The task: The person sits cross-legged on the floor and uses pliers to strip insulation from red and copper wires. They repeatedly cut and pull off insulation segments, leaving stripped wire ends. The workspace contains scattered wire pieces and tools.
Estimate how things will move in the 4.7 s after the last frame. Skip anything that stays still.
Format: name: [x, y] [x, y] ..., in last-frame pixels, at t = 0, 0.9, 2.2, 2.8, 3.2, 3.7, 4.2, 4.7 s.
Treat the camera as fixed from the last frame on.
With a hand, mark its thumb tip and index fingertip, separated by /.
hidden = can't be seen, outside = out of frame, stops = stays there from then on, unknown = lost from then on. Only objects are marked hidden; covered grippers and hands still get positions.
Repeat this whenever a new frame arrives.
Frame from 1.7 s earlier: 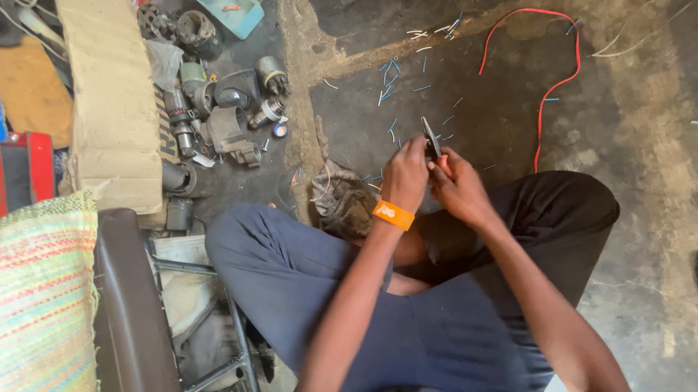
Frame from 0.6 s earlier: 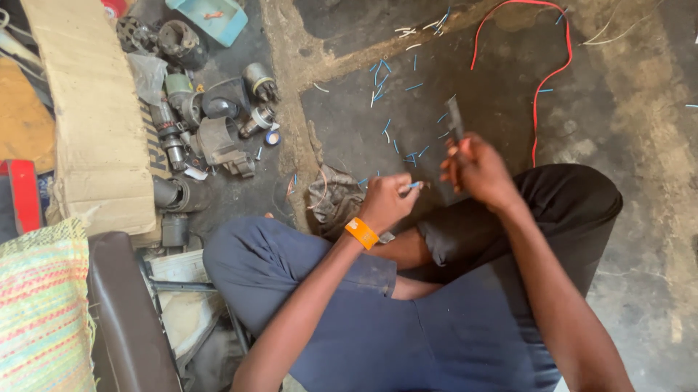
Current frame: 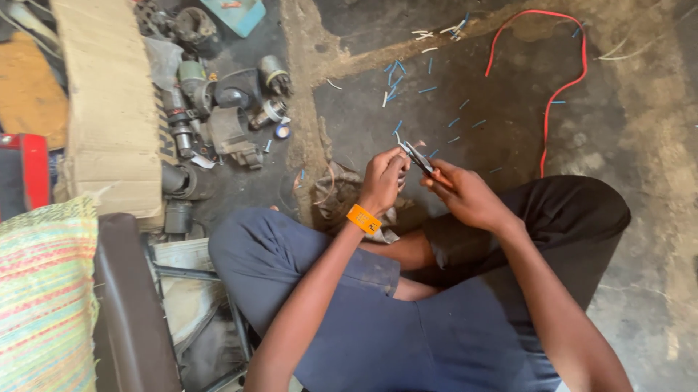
red-handled pliers: [426, 167] [430, 161] [427, 158] [455, 143] [434, 157] [426, 161] stops
copper wire with blue insulation: [417, 149] [428, 156] [417, 149] [438, 140] [428, 140] [433, 155] stops
left hand: [402, 154]/[403, 171] [412, 158]/[416, 159] [408, 153]/[416, 154] [364, 157]/[365, 145] [422, 155]/[420, 148] [418, 158]/[416, 166] stops
right hand: [426, 184]/[428, 175] [429, 182]/[429, 172] [422, 174]/[418, 165] [445, 159]/[445, 160] [429, 175]/[430, 154] [426, 178]/[425, 155] [423, 178]/[421, 168] [423, 178]/[422, 166]

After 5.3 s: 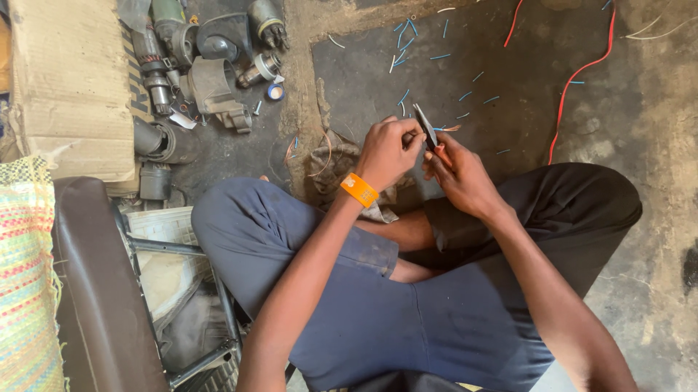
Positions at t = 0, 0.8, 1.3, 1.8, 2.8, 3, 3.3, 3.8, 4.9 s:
red-handled pliers: [431, 137] [526, 108] [500, 126] [445, 132] [432, 140] [438, 138] [439, 139] [447, 140] [464, 130]
copper wire with blue insulation: [443, 131] [549, 100] [514, 123] hidden hidden hidden [451, 129] [452, 128] [440, 136]
left hand: [423, 135]/[420, 136] [356, 173]/[361, 157] [402, 199]/[397, 162] [456, 137]/[431, 81] [422, 117]/[427, 97] [427, 136]/[427, 104] [431, 145]/[427, 141] [442, 146]/[435, 147] [438, 139]/[409, 157]
right hand: [428, 155]/[424, 139] [515, 128]/[508, 127] [485, 143]/[489, 148] [445, 161]/[442, 152] [428, 151]/[420, 142] [434, 151]/[427, 140] [438, 157]/[435, 149] [443, 157]/[443, 163] [453, 146]/[458, 125]

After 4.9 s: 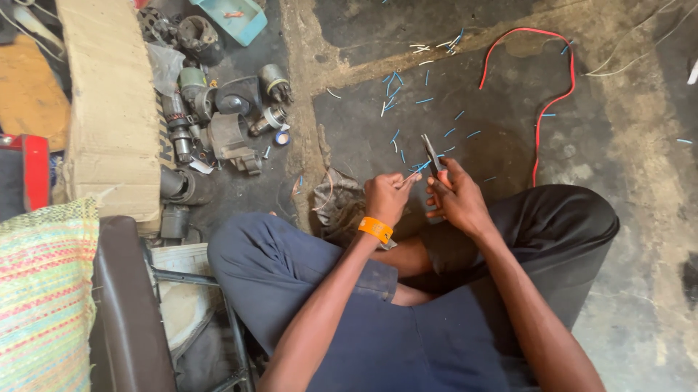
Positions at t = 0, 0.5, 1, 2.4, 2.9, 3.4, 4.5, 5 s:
red-handled pliers: [437, 166] hidden hidden hidden hidden hidden [415, 218] [415, 218]
copper wire with blue insulation: [417, 172] [387, 184] [394, 189] hidden hidden hidden hidden [402, 201]
left hand: [416, 175]/[392, 192] [386, 189]/[365, 208] [393, 194]/[380, 208] unknown
right hand: [428, 180]/[433, 162] [477, 151]/[475, 148] [445, 202]/[435, 191] unknown

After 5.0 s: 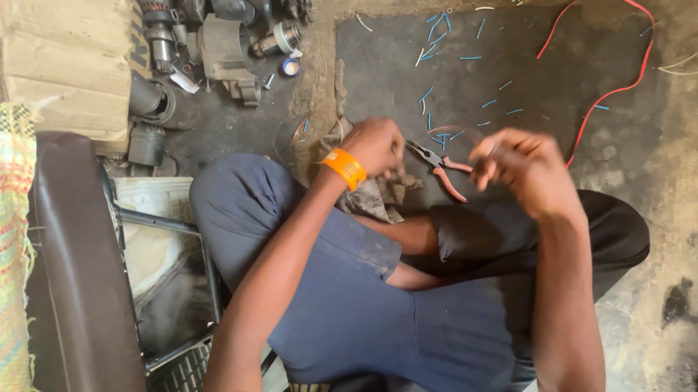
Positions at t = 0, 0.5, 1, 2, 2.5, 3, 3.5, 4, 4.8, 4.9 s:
copper wire with blue insulation: [453, 133] [469, 137] [485, 126] outside outside [497, 112] hidden hidden [451, 95] [452, 97]
left hand: [402, 156]/[395, 160] [402, 161]/[395, 166] [376, 104]/[370, 100] [404, 84]/[406, 84] [420, 64]/[423, 64] [480, 101]/[480, 106] [479, 116]/[486, 109] [459, 125]/[457, 126] [429, 109]/[442, 73] [435, 112]/[448, 71]
right hand: [486, 160]/[473, 165] [488, 157]/[479, 162] [524, 127]/[511, 129] outside/[416, 0] outside [509, 129]/[497, 135] [498, 173]/[480, 179] [490, 156]/[470, 163] [459, 133]/[452, 145] [458, 134]/[452, 147]

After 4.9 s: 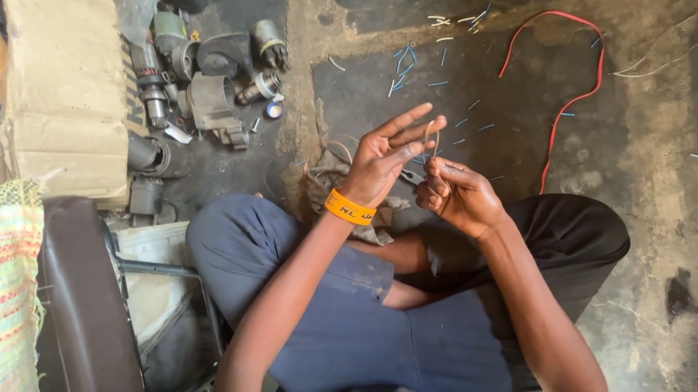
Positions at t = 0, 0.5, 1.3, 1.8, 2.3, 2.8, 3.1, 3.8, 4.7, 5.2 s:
copper wire with blue insulation: [433, 132] [423, 140] [420, 157] [429, 156] [438, 154] [412, 181] [400, 186] [434, 156] [422, 151] [433, 159]
left hand: [419, 147]/[426, 109] [399, 125]/[400, 116] [411, 142]/[415, 137] [420, 147]/[424, 140] [423, 147]/[426, 127] [399, 191]/[411, 172] [392, 189]/[404, 180] [406, 122]/[408, 143] [406, 121]/[406, 133] [409, 127]/[401, 114]
right hand: [443, 163]/[439, 175] [446, 160]/[437, 175] [481, 148]/[470, 143] [432, 167]/[417, 180] [445, 166]/[446, 188] [424, 187]/[432, 207] [426, 184]/[434, 206] [442, 194]/[445, 176] [435, 177]/[432, 177] [459, 168]/[448, 185]

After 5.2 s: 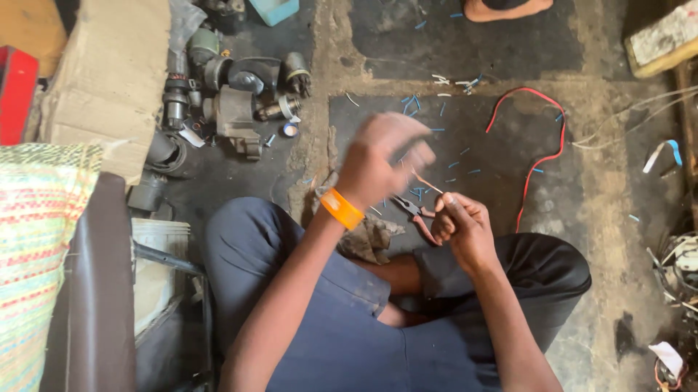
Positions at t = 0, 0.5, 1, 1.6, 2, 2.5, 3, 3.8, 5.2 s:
left hand: [417, 151]/[411, 140] [402, 189]/[403, 197] [398, 134]/[408, 131] [424, 173]/[423, 172] [423, 172]/[425, 176] [430, 168]/[432, 171] [428, 169]/[432, 165] [444, 180]/[451, 178] [367, 142]/[360, 135]
right hand: [451, 195]/[440, 210] [449, 190]/[440, 205] [428, 193]/[426, 200] [441, 182]/[434, 190] [437, 180]/[438, 181] [438, 187]/[432, 184] [439, 186]/[433, 181] [468, 207]/[459, 204] [556, 292]/[590, 291]

